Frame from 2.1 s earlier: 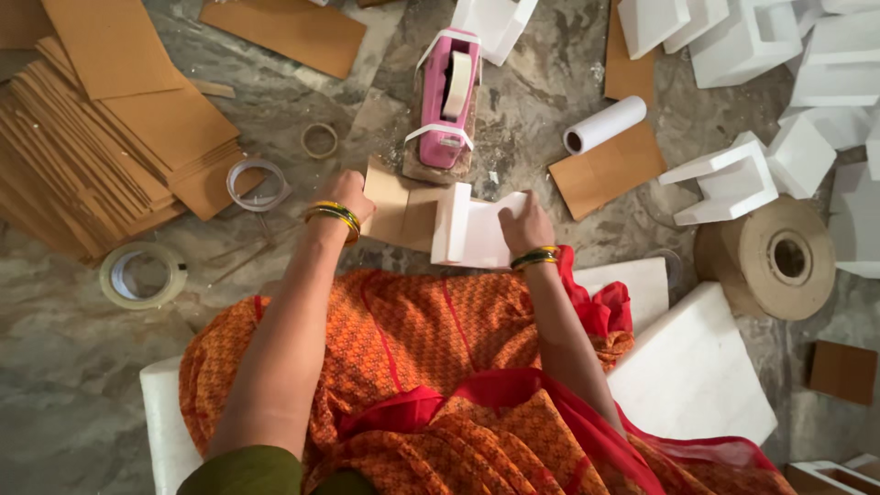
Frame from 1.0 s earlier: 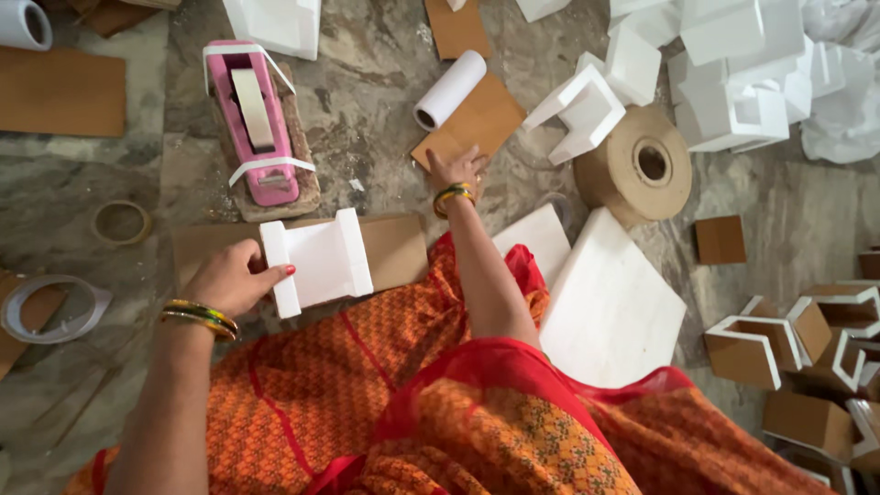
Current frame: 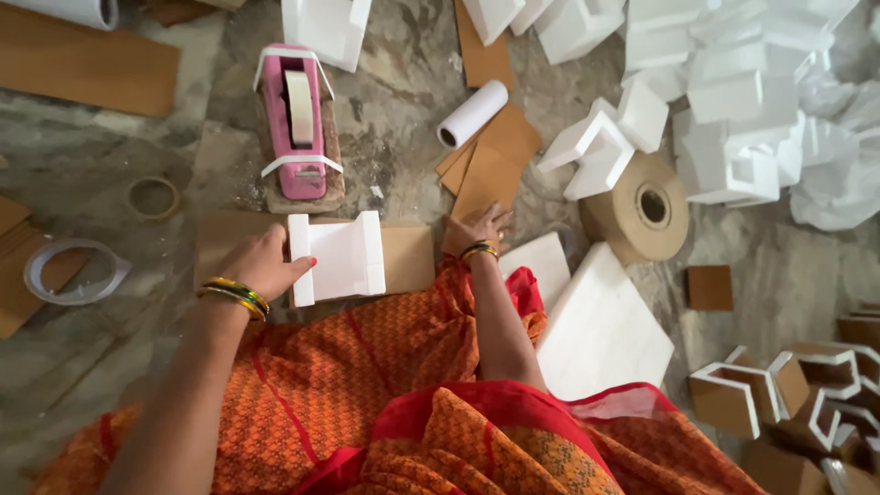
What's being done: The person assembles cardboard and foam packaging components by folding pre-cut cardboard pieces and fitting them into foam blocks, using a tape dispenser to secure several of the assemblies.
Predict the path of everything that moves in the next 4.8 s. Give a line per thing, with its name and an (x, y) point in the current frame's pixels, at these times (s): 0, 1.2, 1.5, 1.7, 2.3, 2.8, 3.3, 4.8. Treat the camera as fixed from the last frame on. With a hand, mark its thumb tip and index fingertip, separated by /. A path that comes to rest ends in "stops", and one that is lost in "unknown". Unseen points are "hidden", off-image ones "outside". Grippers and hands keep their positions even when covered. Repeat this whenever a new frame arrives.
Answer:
white U-shaped foam block: (337, 258) (304, 268) (295, 230) (294, 236) (302, 253) (339, 254) (338, 258) (343, 280)
long brown cardboard strip: (323, 256) (323, 256) (323, 256) (323, 256) (323, 256) (323, 256) (323, 256) (352, 348)
short brown cardboard piece: (481, 199) (365, 258) (351, 266) (356, 268) (324, 265) (327, 265) (333, 263) (328, 287)
left hand: (311, 260)/(282, 244) (294, 228)/(277, 264) (303, 250)/(284, 248) (302, 253)/(278, 246) (311, 258)/(276, 242) (315, 252)/(281, 231) (319, 249)/(288, 222) (335, 262)/(330, 220)
right hand: (445, 219)/(501, 201) (362, 280)/(311, 276) (391, 239)/(398, 198) (389, 258)/(412, 220) (343, 249)/(347, 191) (435, 227)/(443, 216) (342, 249)/(349, 201) (351, 253)/(349, 235)

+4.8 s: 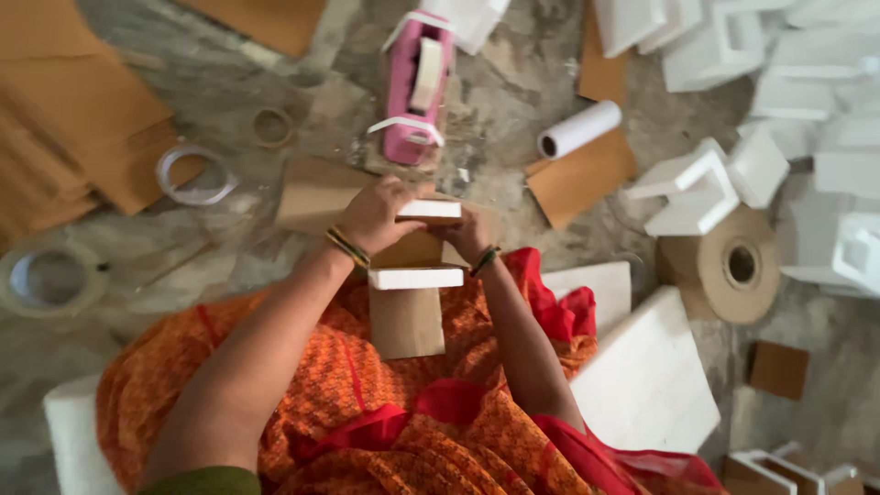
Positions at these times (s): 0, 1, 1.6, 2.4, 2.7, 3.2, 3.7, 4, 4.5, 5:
white U-shaped foam block: (418, 247) (417, 246) (404, 256) (405, 252) (412, 250) (405, 237) (399, 224) stops
long brown cardboard strip: (408, 313) (405, 310) (398, 320) (391, 316) (390, 319) (380, 309) (378, 299) (367, 298) (363, 292) (355, 295)
short brown cardboard piece: (410, 249) (408, 246) (396, 257) (398, 252) (405, 252) (398, 240) (393, 227) stops
left hand: (421, 228)/(429, 187) (389, 235)/(363, 204) (387, 238)/(381, 214) (392, 209)/(363, 165) (403, 195)/(395, 173) (390, 181)/(386, 160) (381, 173)/(367, 144) (394, 217)/(389, 170) (401, 203)/(398, 167) (402, 198)/(400, 169)
right hand: (429, 225)/(432, 208) (438, 230)/(450, 208) (427, 233)/(430, 230) (423, 229)/(428, 209) (419, 228)/(431, 193) (425, 217)/(424, 191) (415, 203)/(415, 177) (409, 202)/(413, 172) (433, 222)/(436, 163) (456, 158)/(452, 146)

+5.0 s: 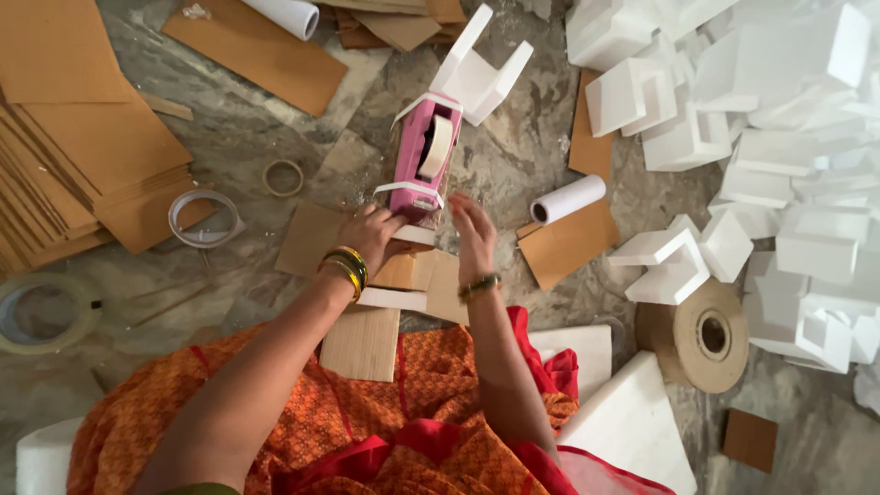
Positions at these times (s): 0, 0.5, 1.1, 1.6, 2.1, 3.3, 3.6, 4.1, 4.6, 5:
white U-shaped foam block: (400, 267) (406, 262) (405, 269) (396, 279) (397, 285) (427, 281) stops
long brown cardboard strip: (360, 338) (364, 334) (362, 340) (363, 346) (363, 350) (408, 351) stops
short brown cardboard piece: (397, 272) (400, 268) (399, 272) (394, 283) (397, 286) (422, 283) stops
left hand: (407, 245)/(407, 218) (404, 244)/(407, 220) (407, 249)/(405, 225) (410, 263)/(403, 238) (407, 260)/(408, 240) (404, 254)/(407, 238) (405, 204)/(392, 190) (431, 231)/(427, 231) (408, 279)/(386, 234) (383, 254)/(376, 210)
right hand: (459, 211)/(455, 200) (427, 263)/(424, 262) (420, 259)/(429, 244) (434, 244)/(428, 228) (418, 236)/(412, 237) (455, 271)/(474, 226) (430, 255)/(435, 231) stops

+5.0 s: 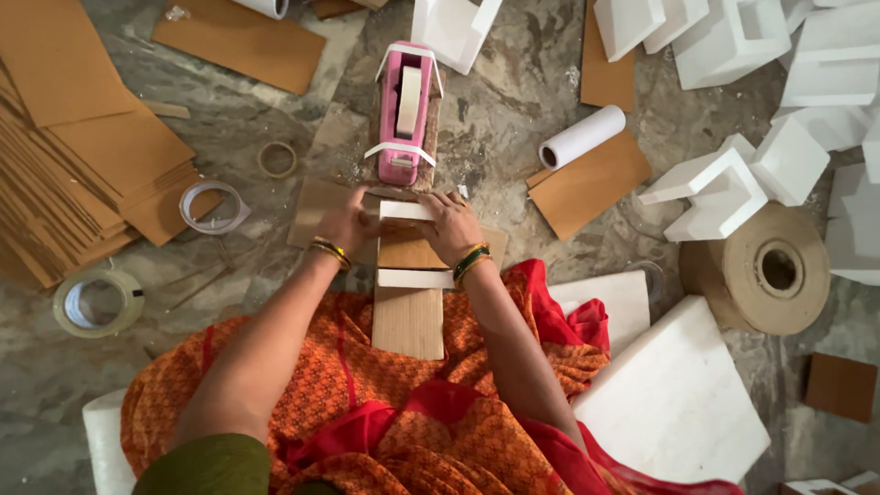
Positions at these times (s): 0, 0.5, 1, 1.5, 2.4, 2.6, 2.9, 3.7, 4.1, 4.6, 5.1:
white U-shaped foam block: (413, 246) (408, 251) (407, 267) (402, 260) (445, 272) (443, 269) (423, 273) (393, 254) (381, 251) (386, 244) (390, 247)
long brown cardboard strip: (408, 320) (404, 322) (409, 331) (339, 329) (429, 144) (448, 173) (426, 212) (399, 212) (388, 207) (390, 200) (396, 203)
short brown cardboard piece: (408, 249) (404, 251) (402, 267) (391, 255) (440, 294) (426, 275) (407, 275) (392, 257) (377, 255) (380, 249) (385, 254)
left hand: (385, 228)/(372, 184) (408, 178)/(396, 185) (403, 213)/(388, 195) (374, 242)/(375, 207) (400, 246)/(395, 175) (409, 226)/(415, 183) (401, 243)/(407, 213) (388, 248)/(377, 193) (388, 227)/(384, 199) (394, 220)/(386, 202) (391, 226)/(383, 195)
right hand: (420, 225)/(421, 197) (412, 228)/(415, 204) (412, 244)/(410, 216) (439, 268)/(453, 240) (469, 255)/(468, 260) (457, 253)/(454, 252) (441, 235)/(434, 213) (403, 235)/(404, 215) (441, 215)/(440, 195) (426, 220)/(427, 211) (417, 246)/(413, 247)

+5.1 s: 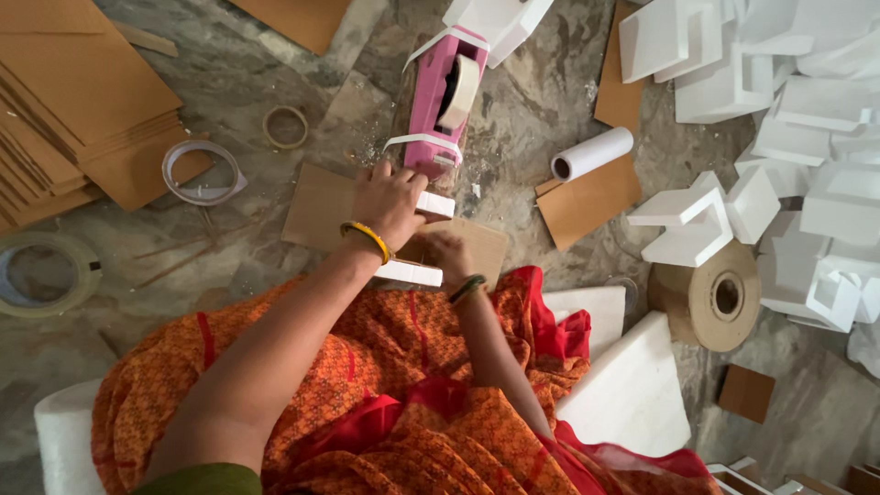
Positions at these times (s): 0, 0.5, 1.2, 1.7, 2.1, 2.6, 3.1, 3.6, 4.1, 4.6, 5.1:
white U-shaped foam block: (418, 241) (412, 243) (416, 239) (441, 250) (443, 250) (436, 251) (444, 247) (444, 253) (444, 253) (451, 272) (465, 297)
long brown cardboard strip: (429, 197) (424, 199) (433, 195) (449, 207) (447, 206) (439, 209) (447, 205) (447, 210) (448, 209) (465, 224) (473, 244)
short brown cardboard piece: (413, 247) (409, 247) (418, 242) (434, 250) (436, 252) (431, 251) (441, 249) (438, 257) (437, 254) (443, 273) (457, 307)
left hand: (421, 220)/(417, 186) (436, 223)/(418, 192) (408, 209)/(422, 190) (431, 225)/(439, 204) (435, 222)/(434, 191) (446, 142)/(441, 141) (424, 248)/(399, 195) (431, 239)/(431, 187) (432, 177)/(418, 185) (428, 214)/(420, 210) (436, 242)/(432, 205)
right hand: (428, 238)/(422, 238) (433, 175)/(432, 175) (439, 229)/(447, 193) (446, 234)/(452, 220) (441, 229)/(448, 203) (437, 232)/(443, 206) (447, 229)/(451, 201) (449, 235)/(452, 205) (446, 232)/(450, 207) (454, 253)/(458, 226) (471, 280)/(474, 259)

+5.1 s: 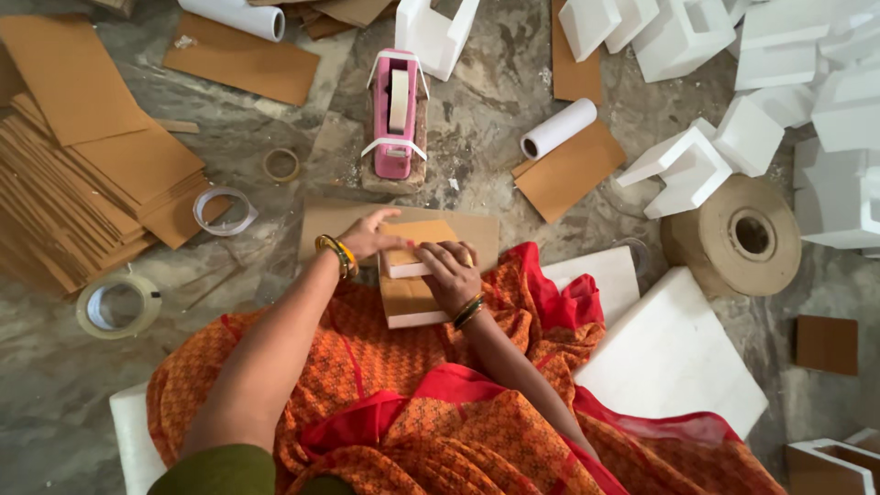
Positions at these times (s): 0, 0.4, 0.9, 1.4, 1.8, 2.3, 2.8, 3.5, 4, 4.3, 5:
white U-shaped foam block: (417, 286) (448, 248) (416, 222) (396, 229) (392, 227) (397, 223) (398, 232) (390, 255) (399, 257) (426, 252) (449, 230)
long brown cardboard strip: (417, 235) (427, 275) (410, 185) (393, 196) (389, 194) (393, 192) (396, 199) (395, 223) (408, 224) (473, 254) (471, 179)
short brown cardboard piece: (410, 296) (465, 232) (425, 230) (398, 239) (395, 237) (402, 229) (403, 240) (392, 265) (401, 268) (416, 247) (437, 227)
left hand: (406, 248)/(401, 216) (373, 204)/(380, 199) (401, 208)/(389, 182) (372, 216)/(368, 195) (371, 215)/(369, 189) (382, 216)/(379, 191) (396, 219)/(385, 196) (394, 242)/(383, 218) (395, 236)/(383, 218) (408, 227)/(397, 212) (405, 206)/(396, 207)
right hand: (422, 270)/(416, 247) (488, 244)/(499, 232) (436, 260)/(456, 244) (455, 217)/(452, 206) (409, 172)/(412, 167) (405, 235)/(395, 227) (402, 233)/(383, 220) (403, 199)/(402, 202) (410, 225)/(406, 216) (452, 230)/(446, 225) (466, 223)/(458, 225)

